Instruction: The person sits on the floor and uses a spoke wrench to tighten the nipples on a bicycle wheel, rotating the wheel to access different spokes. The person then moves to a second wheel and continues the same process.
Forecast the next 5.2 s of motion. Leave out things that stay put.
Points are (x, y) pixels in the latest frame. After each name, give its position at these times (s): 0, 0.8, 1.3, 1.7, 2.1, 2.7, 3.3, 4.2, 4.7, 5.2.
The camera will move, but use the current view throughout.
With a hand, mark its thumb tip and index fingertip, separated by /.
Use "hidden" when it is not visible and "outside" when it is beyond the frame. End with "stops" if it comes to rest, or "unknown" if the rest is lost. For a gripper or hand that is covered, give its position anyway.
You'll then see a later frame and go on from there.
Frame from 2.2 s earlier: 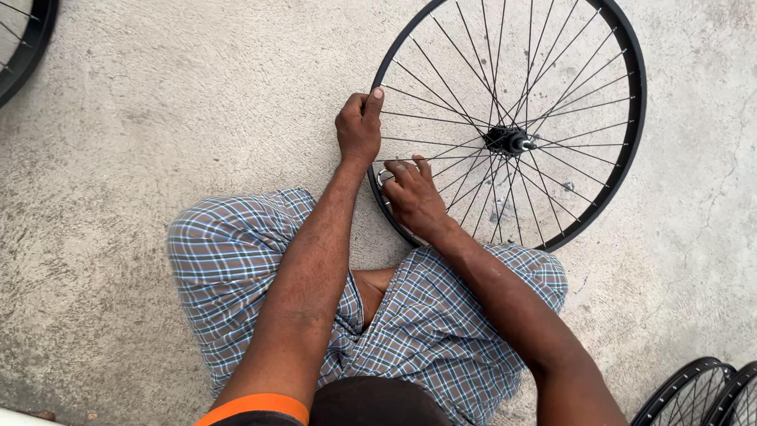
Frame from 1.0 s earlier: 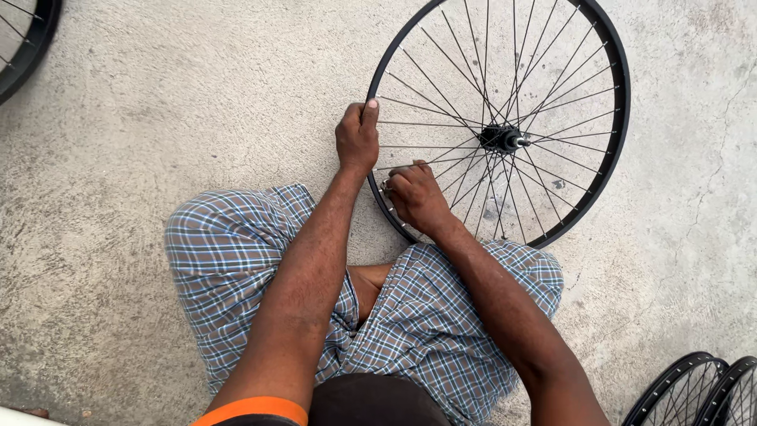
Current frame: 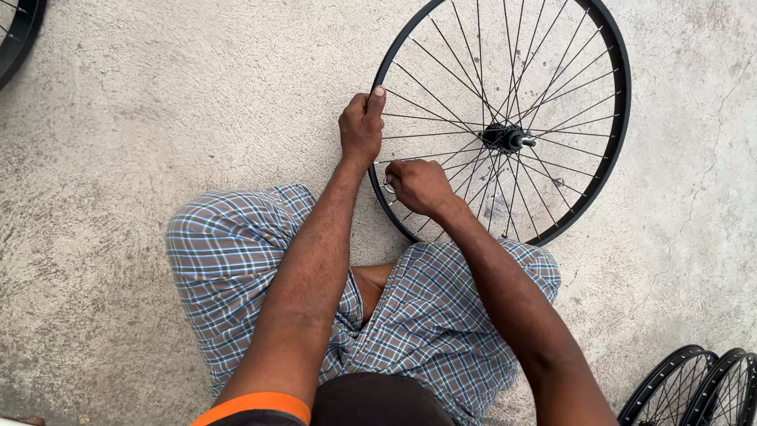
small metal spoke wrench: (389, 185) (387, 187) (392, 194) (395, 199) (398, 200) (393, 182) (391, 182) (387, 181) (390, 186) (399, 179)
right hand: (388, 178)/(391, 175) (387, 196)/(391, 189) (391, 180)/(390, 180) (407, 200)/(399, 193) (398, 212)/(402, 204) (393, 180)/(389, 176) (390, 185)/(389, 182) (394, 175)/(393, 178) (395, 195)/(391, 178) (403, 187)/(407, 180)

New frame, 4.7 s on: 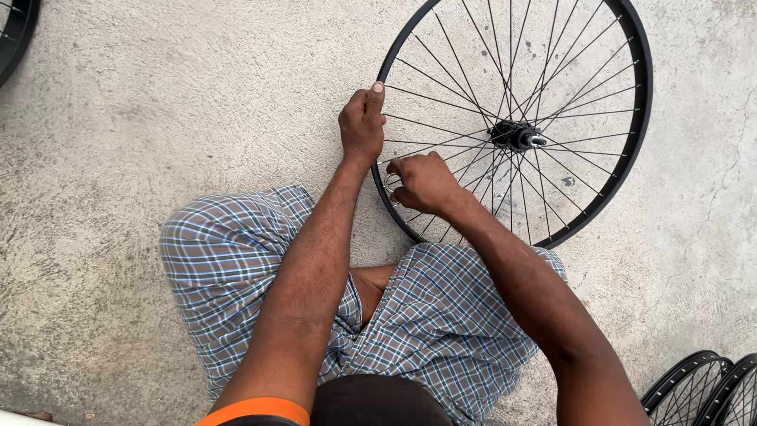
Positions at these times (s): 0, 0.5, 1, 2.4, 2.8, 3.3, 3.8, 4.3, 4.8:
left hand: (379, 84)/(383, 111) (377, 90)/(386, 108) (373, 74)/(376, 102) (375, 78)/(375, 108) (375, 98)/(377, 126) (373, 72)/(377, 102) (381, 79)/(381, 105) (380, 76)/(384, 100) (369, 85)/(376, 111)
right hand: (398, 193)/(394, 175) (407, 185)/(410, 178) (396, 174)/(387, 163) (382, 181)/(386, 167) (398, 183)/(397, 174) (403, 182)/(394, 177) (398, 189)/(393, 187) (400, 183)/(400, 177) (406, 196)/(413, 187)

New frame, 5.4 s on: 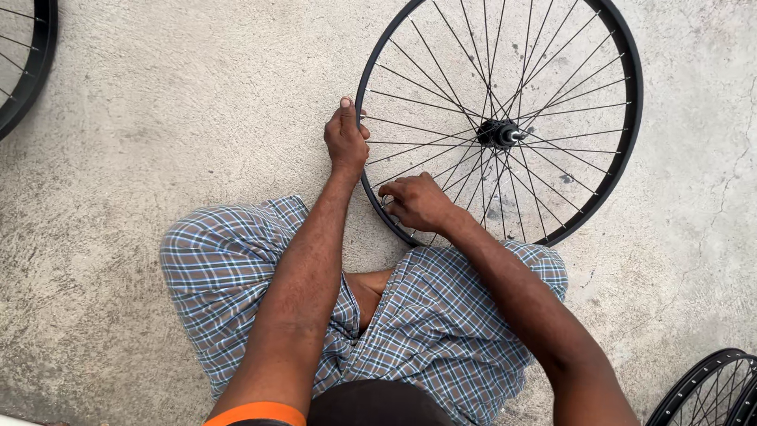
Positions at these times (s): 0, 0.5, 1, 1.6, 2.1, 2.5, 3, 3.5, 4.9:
small metal spoke wrench: (387, 201) (397, 187) (408, 171) (387, 183) (384, 182) (382, 185) (403, 202) (387, 189) (384, 188)
left hand: (343, 97)/(365, 114) (346, 99)/(367, 119) (353, 96)/(375, 116) (357, 93)/(379, 115) (350, 92)/(376, 111) (353, 92)/(375, 113) (374, 102)/(379, 125) (369, 91)/(380, 111) (356, 96)/(373, 117)
right hand: (387, 209)/(383, 194) (389, 204)/(390, 202) (411, 180)/(410, 176) (396, 184)/(391, 178) (389, 193)/(389, 177) (390, 181)/(393, 175) (402, 207)/(400, 197) (394, 188)/(385, 178) (393, 187)/(388, 183)

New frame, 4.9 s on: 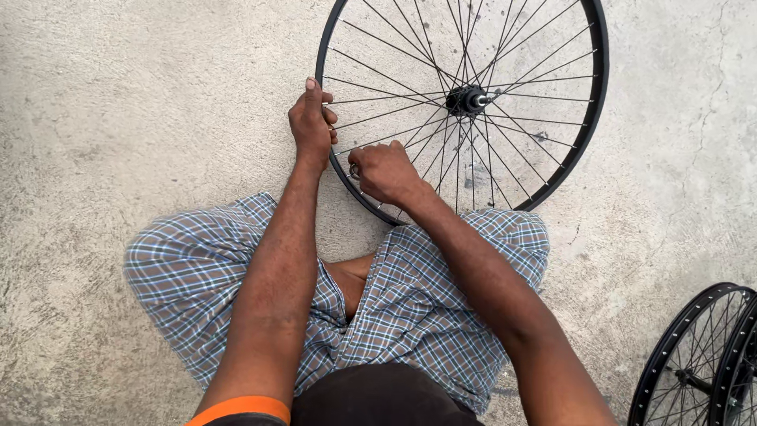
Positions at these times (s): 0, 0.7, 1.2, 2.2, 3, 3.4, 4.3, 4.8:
black spoked bicycle wheel: (464, 95) (463, 97) (464, 101) (466, 104) (468, 100) (468, 101) (463, 93) (454, 80)
small metal spoke wrench: (355, 172) (355, 175) (355, 179) (345, 163) (360, 147) (348, 159) (470, 135) (449, 127)
left hand: (310, 81)/(333, 101) (291, 86)/(320, 102) (294, 86)/(322, 105) (308, 76)/(327, 100) (316, 75)/(331, 99) (317, 77)/(331, 99) (373, 107)/(354, 83) (336, 125)/(329, 129)
right hand: (364, 169)/(358, 166) (354, 183)/(353, 163) (365, 177)/(362, 172) (352, 174)/(344, 153) (368, 152)/(364, 150) (347, 166)/(350, 159) (473, 138)/(471, 140) (455, 124)/(448, 135)

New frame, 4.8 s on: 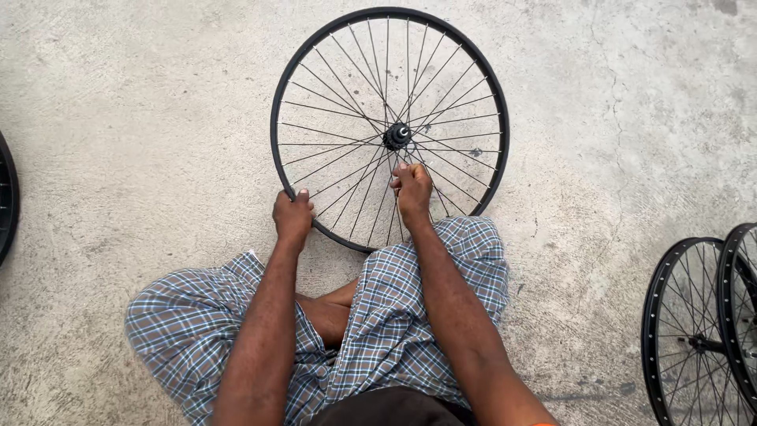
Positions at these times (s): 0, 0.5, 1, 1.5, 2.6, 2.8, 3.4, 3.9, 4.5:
black spoked bicycle wheel: (392, 130) (475, 60) outside outside hidden hidden hidden hidden hidden
small metal spoke wrench: (400, 168) (509, 96) outside hidden hidden (346, 205) (250, 160) (282, 195) (308, 224)
left hand: (303, 189)/(299, 194) (346, 154)/(343, 152) (474, 223)/(475, 213) (305, 215)/(299, 211) (307, 255)/(307, 255) (248, 260)/(250, 261) (140, 300)/(146, 307) (151, 330)/(159, 338) (189, 417)/outside
right hand: (403, 164)/(401, 175) (528, 103)/(505, 114) outside outside (466, 209)/(458, 210) (354, 198)/(342, 206) (260, 148)/(251, 162) (285, 181)/(279, 196) (314, 210)/(308, 227)

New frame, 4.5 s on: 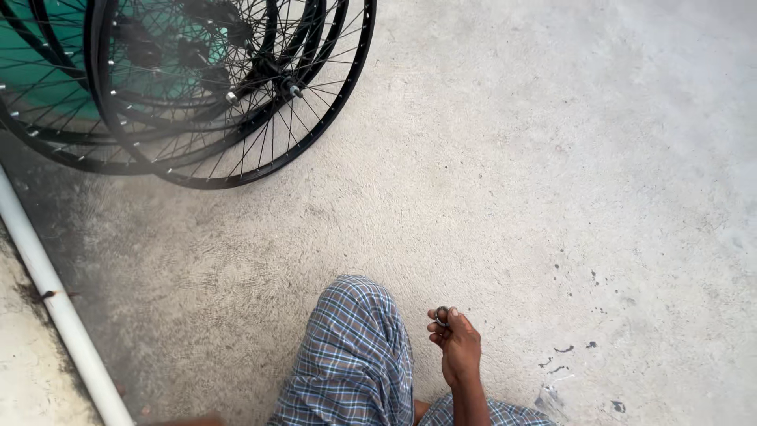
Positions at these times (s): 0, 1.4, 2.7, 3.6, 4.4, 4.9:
small metal spoke wrench: (441, 317) (429, 354) hidden outside outside outside
black spoked bicycle wheel: (213, 21) (230, 35) outside outside outside outside
left hand: (256, 362)/(237, 369) outside outside (438, 366)/(450, 350) (444, 378)/(442, 345) (476, 369)/(480, 333)
right hand: (455, 313)/(439, 319) (433, 348)/(428, 350) outside outside outside outside

